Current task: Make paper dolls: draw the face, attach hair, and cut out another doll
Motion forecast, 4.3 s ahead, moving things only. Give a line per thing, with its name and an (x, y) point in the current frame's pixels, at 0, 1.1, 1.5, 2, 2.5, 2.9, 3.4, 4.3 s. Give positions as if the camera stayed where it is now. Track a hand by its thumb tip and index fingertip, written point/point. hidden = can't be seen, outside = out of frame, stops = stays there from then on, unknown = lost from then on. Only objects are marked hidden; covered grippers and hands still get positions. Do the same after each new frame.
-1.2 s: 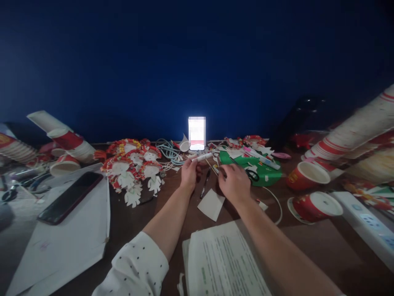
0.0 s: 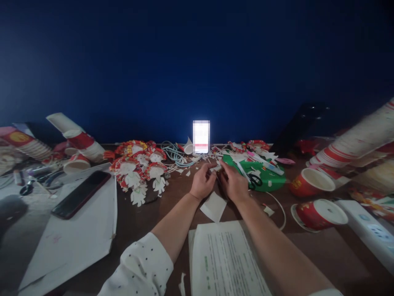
white marker: (215, 169) (236, 169) (231, 169) (224, 169) (218, 166) (217, 166) stops
left hand: (215, 172)/(215, 166) (213, 169)/(212, 166) (224, 175)/(221, 166) (221, 173)/(218, 168) (217, 167)/(217, 163) stops
right hand: (221, 172)/(219, 161) (229, 166)/(226, 161) (226, 168)/(223, 166) (225, 167)/(222, 169) (225, 168)/(224, 167) (225, 168)/(224, 167) (222, 170)/(224, 166) (220, 171)/(221, 170)

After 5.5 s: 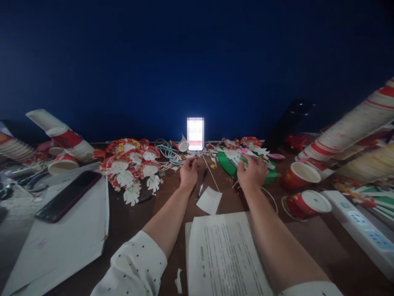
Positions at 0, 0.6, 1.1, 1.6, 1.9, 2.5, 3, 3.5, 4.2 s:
black and silver pen: (202, 184) (202, 184) (203, 187) (189, 188) (189, 188) (184, 171) (207, 168) (214, 172) (227, 169)
small white paper square: (209, 201) (209, 201) (209, 201) (214, 201) (204, 183) (207, 177) (205, 174) (207, 172) (202, 182)
thin wooden stick: (211, 173) (210, 169) (219, 170) (219, 172) (219, 169) (207, 172) stops
left hand: (196, 159)/(197, 158) (195, 162)/(197, 159) (207, 176)/(201, 174) (211, 202)/(203, 193) (200, 182)/(199, 186) (184, 173)/(182, 167) (202, 175)/(200, 170) (203, 175)/(200, 169) (195, 176)/(194, 170)
right hand: (241, 161)/(241, 155) (212, 175)/(212, 172) (218, 173)/(217, 170) (218, 172)/(216, 170) (218, 170)/(216, 167) (212, 172)/(206, 169) (210, 172)/(206, 174) (213, 169)/(213, 177) (222, 164)/(219, 163)

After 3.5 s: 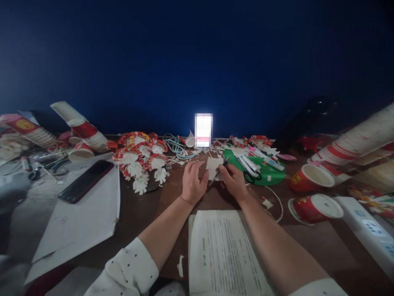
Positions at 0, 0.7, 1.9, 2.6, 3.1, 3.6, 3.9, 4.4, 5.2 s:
black and silver pen: (221, 169) (234, 167) hidden (218, 168) (224, 172) (219, 176) (220, 175) (216, 176) (212, 180)
small white paper square: (214, 169) (208, 178) (208, 180) stops
white doll body cutout: hidden hidden hidden (212, 176) (198, 168) (201, 172) (209, 177) (208, 179) (207, 180)
left hand: (209, 172)/(207, 165) (201, 172)/(200, 166) (200, 168)/(200, 167) (208, 172)/(208, 172) (193, 166)/(194, 166) (196, 169)/(196, 170) (203, 172)/(203, 175) (204, 177)/(202, 178) (202, 177)/(200, 177)
right hand: (219, 166)/(219, 174) (229, 162)/(226, 161) unknown

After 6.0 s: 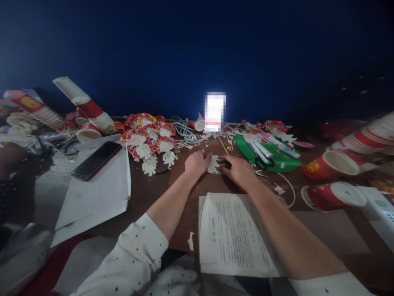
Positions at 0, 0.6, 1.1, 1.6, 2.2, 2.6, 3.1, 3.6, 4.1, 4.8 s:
black and silver pen: (226, 164) (241, 154) (240, 152) (238, 155) (235, 158) (231, 159) (238, 152) (240, 152) (236, 154) (233, 155)
small white paper square: (215, 165) (218, 157) (223, 158) (220, 160) (218, 160) (218, 158) (219, 160) (220, 162) (216, 166) (216, 169)
white doll body cutout: (214, 164) (218, 158) (222, 159) (219, 158) (217, 156) (218, 155) (219, 157) (220, 158) (216, 163) (215, 165)
left hand: (211, 154)/(205, 159) (214, 154)/(211, 157) (220, 154)/(216, 156) (220, 154)/(216, 155) (215, 152)/(215, 154) stops
right hand: (220, 167)/(218, 158) (228, 153)/(228, 149) (223, 155)/(225, 157) (219, 161)/(230, 160) (216, 168)/(221, 161) (212, 168)/(220, 160) (219, 156)/(228, 157) (222, 154)/(229, 156) (218, 158)/(223, 159) (217, 161)/(226, 162)

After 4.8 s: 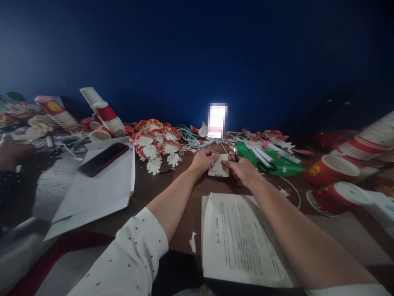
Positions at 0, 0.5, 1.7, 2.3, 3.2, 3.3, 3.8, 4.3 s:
black and silver pen: (236, 155) (229, 162) (224, 167) (240, 162) (241, 154) (240, 155) (238, 155) (236, 156)
small white paper square: (219, 165) (218, 174) (218, 176) (221, 175) stops
white doll body cutout: (218, 166) (217, 174) (218, 178) (219, 174) stops
left hand: (219, 155)/(219, 156) (216, 165)/(217, 164) (215, 175)/(217, 176) (218, 177)/(218, 178) (215, 177)/(218, 172) stops
right hand: (220, 162)/(228, 163) (221, 172)/(224, 167) (223, 172)/(222, 172) (237, 156)/(231, 148) (228, 157)/(226, 159) (227, 158)/(225, 160) (225, 159)/(223, 161) (224, 159)/(222, 162)

